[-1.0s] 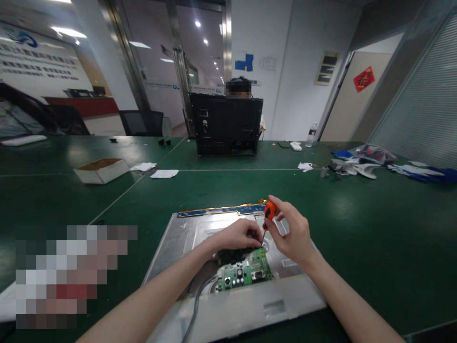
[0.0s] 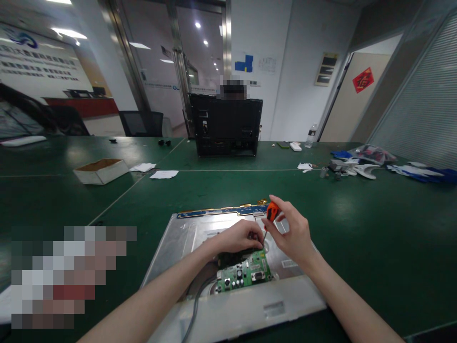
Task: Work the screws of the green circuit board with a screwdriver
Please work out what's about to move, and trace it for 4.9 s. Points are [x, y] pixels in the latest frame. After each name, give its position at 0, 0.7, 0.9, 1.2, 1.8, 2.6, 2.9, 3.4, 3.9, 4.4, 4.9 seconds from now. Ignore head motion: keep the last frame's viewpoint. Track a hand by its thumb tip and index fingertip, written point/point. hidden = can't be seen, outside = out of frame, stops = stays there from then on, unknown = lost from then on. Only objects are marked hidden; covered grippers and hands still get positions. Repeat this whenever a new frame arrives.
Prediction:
left hand: [263, 249]/[263, 248] [263, 249]/[263, 248] [263, 249]/[263, 248] [264, 249]/[263, 247] [262, 249]/[263, 248] [261, 248]/[263, 248] [261, 248]/[263, 248] [261, 249]/[263, 249] [259, 232]/[259, 232] [220, 236]/[220, 234] [237, 241]/[238, 245]

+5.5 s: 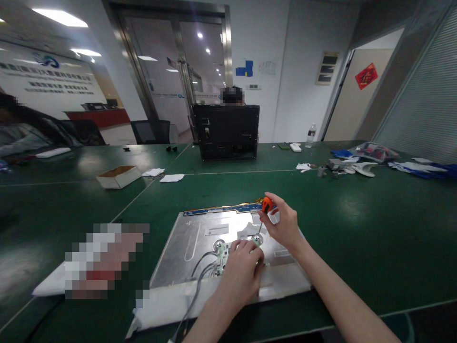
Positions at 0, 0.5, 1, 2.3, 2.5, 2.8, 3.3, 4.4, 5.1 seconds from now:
orange and black screwdriver: [265, 209] [265, 209] [275, 219] [271, 223] [270, 223] [270, 225] [267, 230] [268, 236] [265, 236]
left hand: [259, 264]/[264, 266] [262, 268]/[267, 268] [270, 301]/[273, 280] [282, 326]/[270, 279] [282, 326]/[270, 278] [282, 327]/[271, 278] [281, 326]/[272, 276] [277, 321]/[270, 273] [279, 322]/[270, 273]
right hand: [261, 211]/[265, 195] [261, 212]/[264, 197] [269, 219]/[275, 205] [264, 223]/[269, 208] [264, 223]/[269, 209] [264, 225]/[268, 211] [261, 232]/[265, 216] [261, 238]/[261, 224] [260, 239]/[261, 224]

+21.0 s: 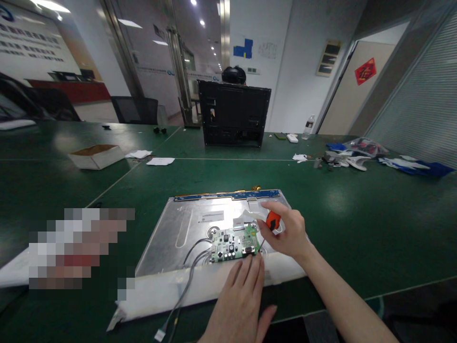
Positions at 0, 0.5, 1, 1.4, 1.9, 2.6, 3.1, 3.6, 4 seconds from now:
right hand: [260, 221]/[262, 209] [271, 228]/[262, 211] [264, 224]/[264, 213] [256, 227]/[263, 212] [264, 228]/[262, 213] [266, 220]/[271, 209] [260, 219]/[267, 208] [261, 222]/[270, 211] [267, 220]/[270, 207]

